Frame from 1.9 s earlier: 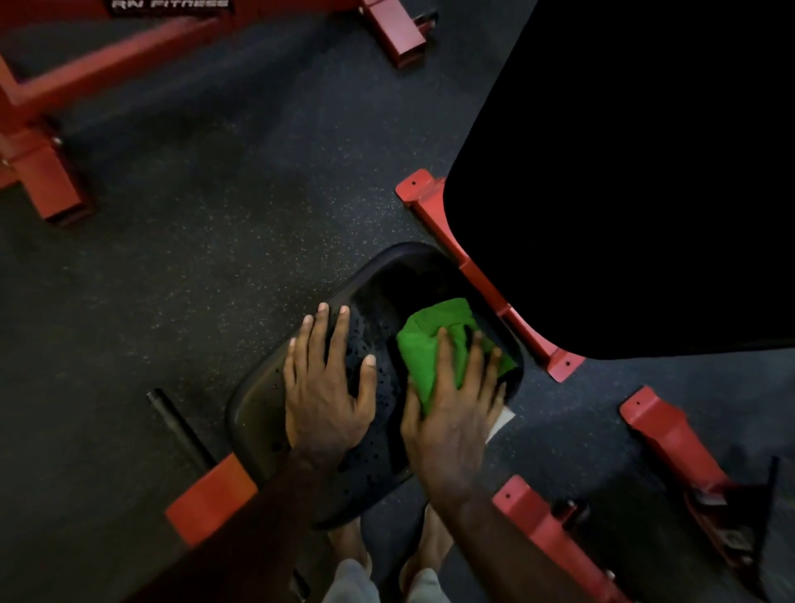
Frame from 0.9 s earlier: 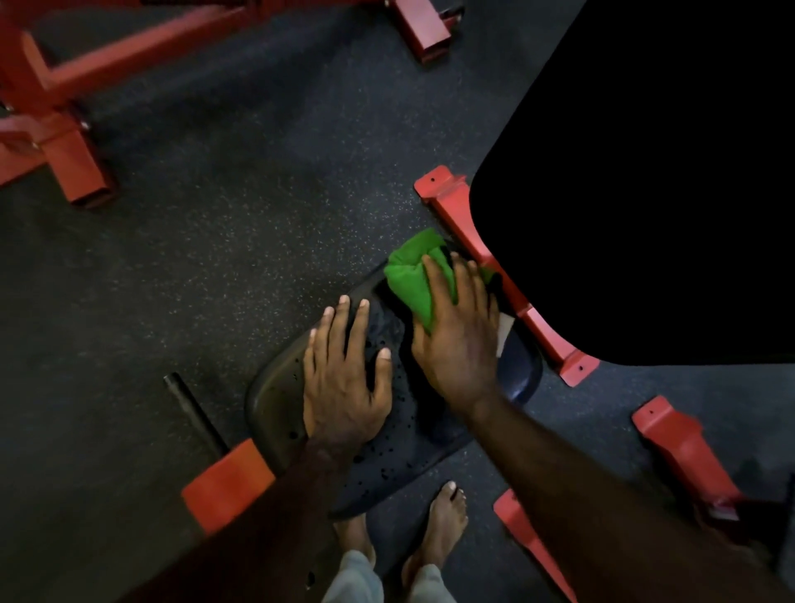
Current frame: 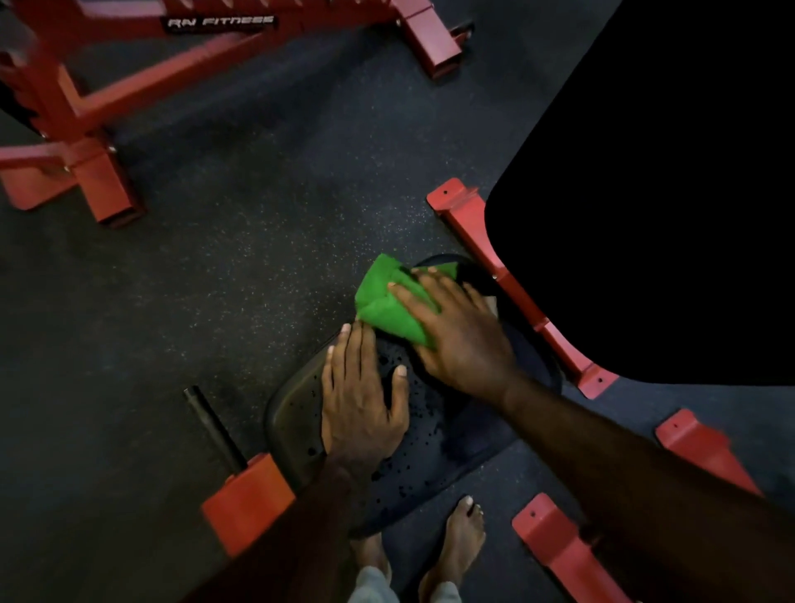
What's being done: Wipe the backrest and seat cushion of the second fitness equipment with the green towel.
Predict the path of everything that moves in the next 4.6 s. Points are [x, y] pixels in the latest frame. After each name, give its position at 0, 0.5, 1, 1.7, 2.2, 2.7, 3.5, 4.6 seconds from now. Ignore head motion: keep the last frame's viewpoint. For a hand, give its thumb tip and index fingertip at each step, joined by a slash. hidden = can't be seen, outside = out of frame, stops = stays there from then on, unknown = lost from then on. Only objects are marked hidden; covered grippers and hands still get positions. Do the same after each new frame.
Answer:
green towel: [397, 300] [452, 289] [435, 333] [460, 359] [521, 344] [480, 365] [476, 366] [400, 338]
left hand: [394, 366]/[361, 327] [398, 367]/[367, 321] [399, 367]/[368, 322] [401, 369]/[368, 323] [404, 368]/[369, 322] [404, 369]/[369, 323] [349, 382]/[318, 346] [294, 402]/[279, 379]
right hand: [418, 341]/[402, 280] [446, 341]/[465, 282] [444, 381]/[441, 318] [460, 407]/[467, 341] [499, 377]/[543, 335] [467, 414]/[491, 352] [462, 394]/[501, 348] [396, 365]/[393, 315]

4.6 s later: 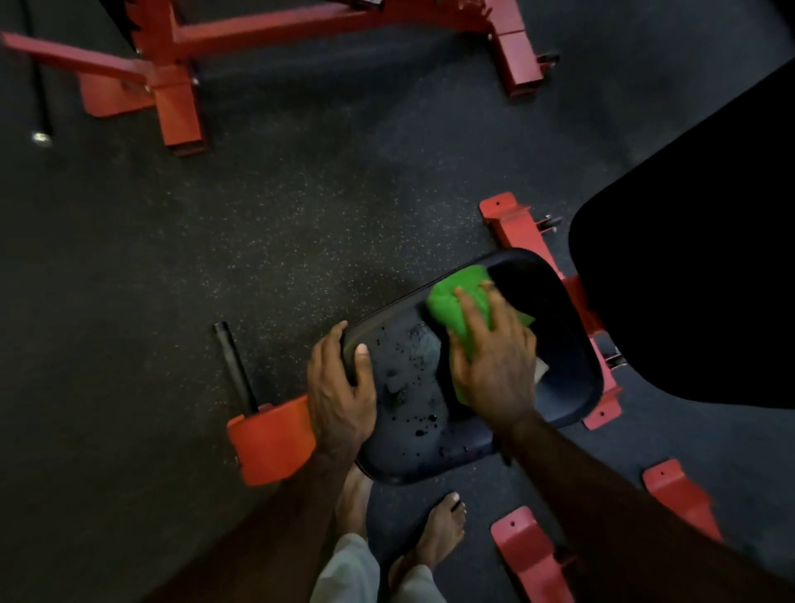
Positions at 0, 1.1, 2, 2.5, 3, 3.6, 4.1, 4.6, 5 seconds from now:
green towel: [467, 313] [448, 271] [393, 306] [447, 290] [461, 330] [424, 400] [469, 405] [440, 406] [428, 402]
right hand: [457, 337]/[466, 290] [432, 273]/[447, 247] [386, 336]/[380, 302] [447, 314]/[446, 274] [437, 364]/[450, 320] [422, 448]/[420, 394] [444, 431]/[475, 387] [412, 446]/[434, 395] [398, 445]/[420, 391]

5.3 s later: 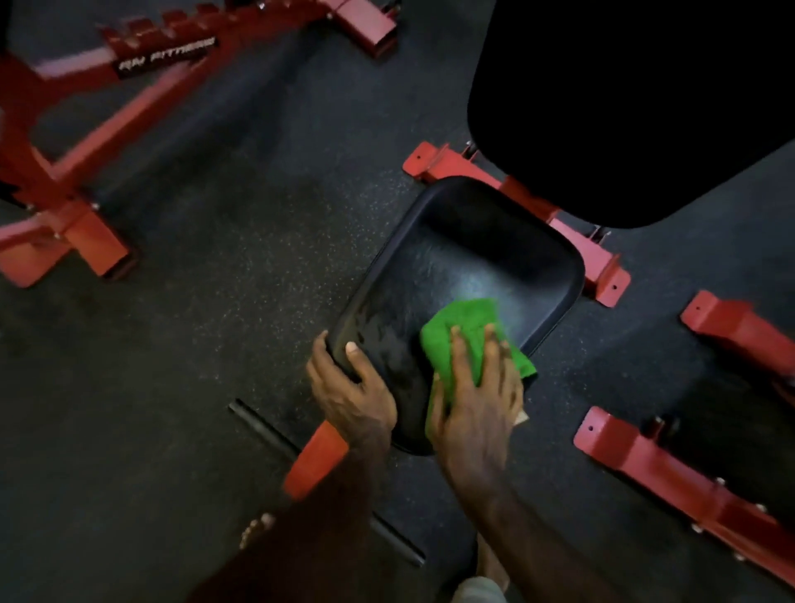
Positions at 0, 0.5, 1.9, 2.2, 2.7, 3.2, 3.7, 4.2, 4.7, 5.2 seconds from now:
green towel: [466, 342] [389, 359] [356, 339] [401, 301] [337, 399] [389, 362] [389, 390] [403, 383] [357, 381] [368, 322]
left hand: [352, 344]/[332, 333] [348, 337]/[340, 317] [392, 460]/[336, 397] [394, 465]/[337, 393] [381, 462]/[347, 412] [315, 403]/[320, 375] [369, 321]/[361, 284] [365, 323]/[361, 285] [350, 309]/[368, 293] [319, 303]/[361, 301]
right hand: [441, 384]/[460, 330] [373, 404]/[380, 348] [343, 380]/[346, 330] [386, 329]/[396, 286] [343, 446]/[317, 405] [387, 397]/[385, 346] [385, 439]/[378, 385] [377, 431]/[391, 371] [350, 433]/[329, 381] [366, 351]/[367, 297]

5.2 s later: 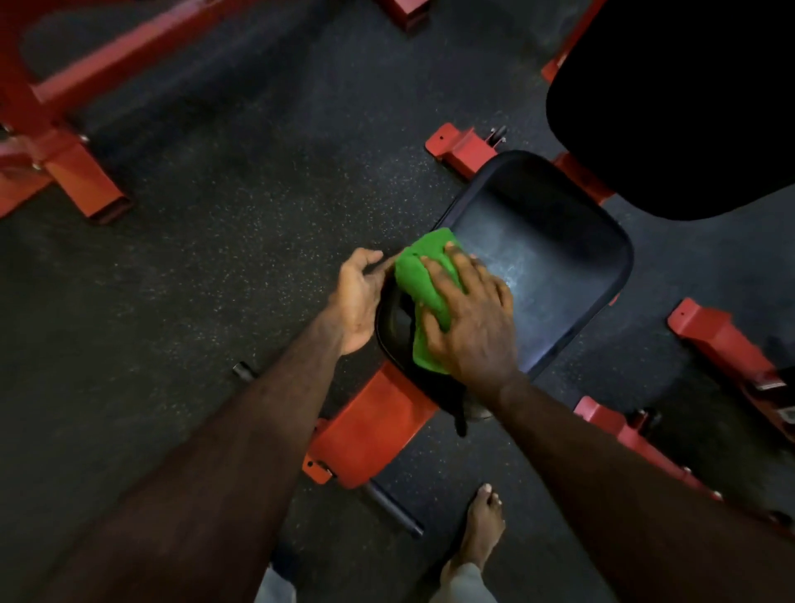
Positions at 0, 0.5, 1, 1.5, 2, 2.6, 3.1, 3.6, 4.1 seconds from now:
green towel: [431, 283] [452, 286] [486, 302] [575, 281] [591, 262] [580, 276] [580, 229] [512, 179] [489, 213]
left hand: [379, 259]/[418, 264] [412, 305]/[403, 264] [448, 307]/[455, 251] [494, 287]/[480, 242] [496, 294]/[476, 243] [531, 270]/[522, 220] [529, 268]/[521, 218] [526, 266]/[502, 217] [426, 259]/[425, 245]
right hand: [428, 312]/[432, 259] [428, 314]/[447, 269] [477, 336]/[485, 283] [550, 297]/[588, 266] [566, 273]/[609, 252] [556, 288]/[600, 259] [579, 233]/[608, 204] [506, 208]/[504, 161] [492, 241]/[486, 192]

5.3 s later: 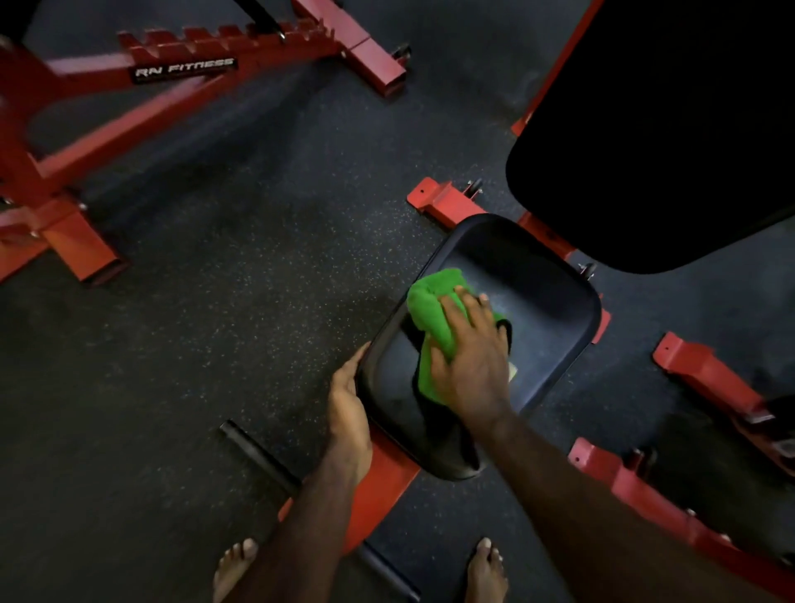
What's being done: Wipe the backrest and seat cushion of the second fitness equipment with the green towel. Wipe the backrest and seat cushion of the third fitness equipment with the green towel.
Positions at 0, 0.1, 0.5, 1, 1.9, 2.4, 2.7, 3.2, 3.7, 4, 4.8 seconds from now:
green towel: [440, 317] [397, 353] [372, 396] [433, 413] [460, 398] [555, 353] [560, 319] [505, 271] [457, 259] [447, 348] hidden
left hand: [351, 365]/[376, 348] [349, 370]/[383, 356] [338, 370]/[386, 367] [389, 376]/[358, 358] [425, 407]/[400, 358] [498, 356]/[481, 310] [487, 353]/[473, 312] [486, 355]/[469, 311] [483, 352]/[471, 313] [438, 369]/[426, 362] unknown
right hand: [431, 353]/[441, 302] [393, 400]/[390, 342] [368, 447]/[357, 391] [413, 463]/[446, 395] [446, 443]/[474, 382] [520, 365]/[566, 346] [534, 341]/[582, 310] [506, 308]/[509, 250] [458, 296]/[453, 245] [439, 353]/[431, 327] unknown

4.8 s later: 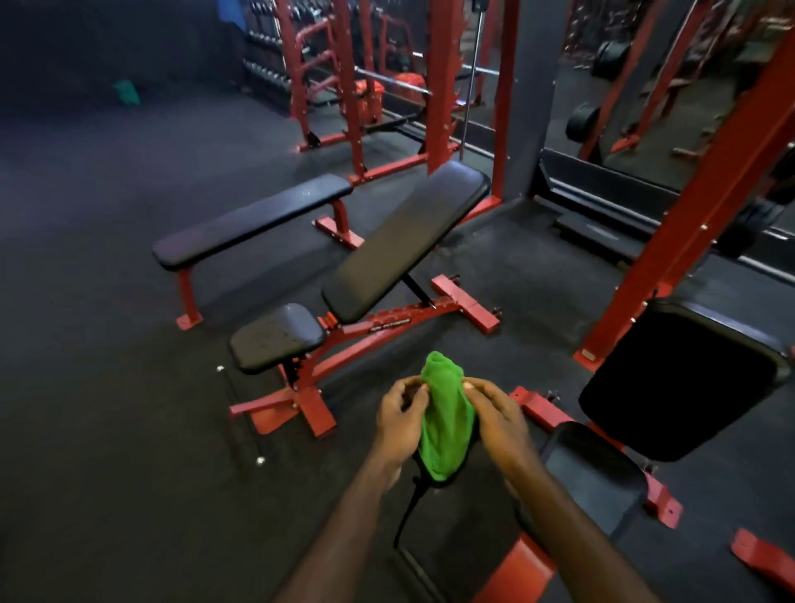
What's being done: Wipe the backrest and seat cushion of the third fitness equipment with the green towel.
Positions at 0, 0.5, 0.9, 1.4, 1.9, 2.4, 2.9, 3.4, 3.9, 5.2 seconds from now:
green towel: [443, 416] [353, 360] [325, 300] [328, 242] [366, 205] [412, 178] [434, 163] [448, 174] [464, 174] [456, 173]
left hand: [424, 393]/[430, 389] [338, 328]/[344, 331] [316, 275]/[317, 274] [320, 213]/[325, 222] [360, 182]/[361, 181] [408, 170]/[400, 173] [428, 153]/[427, 156] [437, 169]/[440, 167] [455, 175]/[450, 175] [449, 175]/[439, 175]
right hand: [463, 394]/[457, 388] [375, 344]/[370, 351] [341, 275]/[332, 275] [344, 219]/[340, 221] [379, 186]/[381, 190] [431, 166]/[433, 160] [445, 152]/[447, 153] [460, 165]/[464, 164] [465, 172]/[476, 163] [448, 174]/[447, 164]

